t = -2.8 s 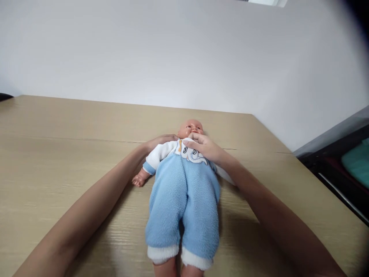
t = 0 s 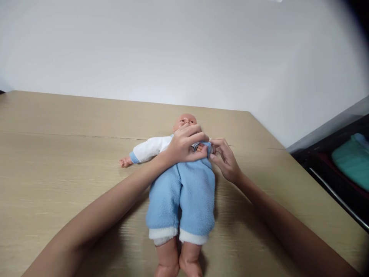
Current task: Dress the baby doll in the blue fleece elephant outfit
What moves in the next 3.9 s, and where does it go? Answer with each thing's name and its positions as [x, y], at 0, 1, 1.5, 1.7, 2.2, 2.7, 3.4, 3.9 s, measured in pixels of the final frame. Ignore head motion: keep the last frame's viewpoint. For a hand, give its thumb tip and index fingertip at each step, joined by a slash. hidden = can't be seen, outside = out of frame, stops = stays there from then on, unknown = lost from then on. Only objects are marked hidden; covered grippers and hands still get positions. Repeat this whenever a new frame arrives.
left hand: [206, 146]/[207, 144] [208, 140]/[203, 140] [199, 136]/[199, 134] [194, 137]/[197, 133] [199, 139]/[198, 136] [200, 138]/[198, 136] [212, 153]/[205, 153] [209, 149]/[208, 148]

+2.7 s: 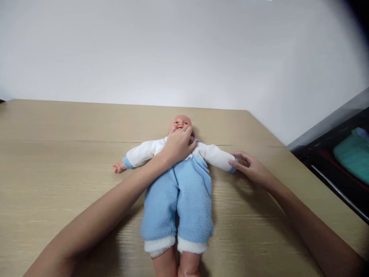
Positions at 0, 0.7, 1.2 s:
left hand: [196, 139]/[194, 138] [208, 154]/[202, 154] [205, 150]/[204, 149]
right hand: [229, 161]/[229, 156] [207, 164]/[210, 170] [218, 165]/[220, 153]

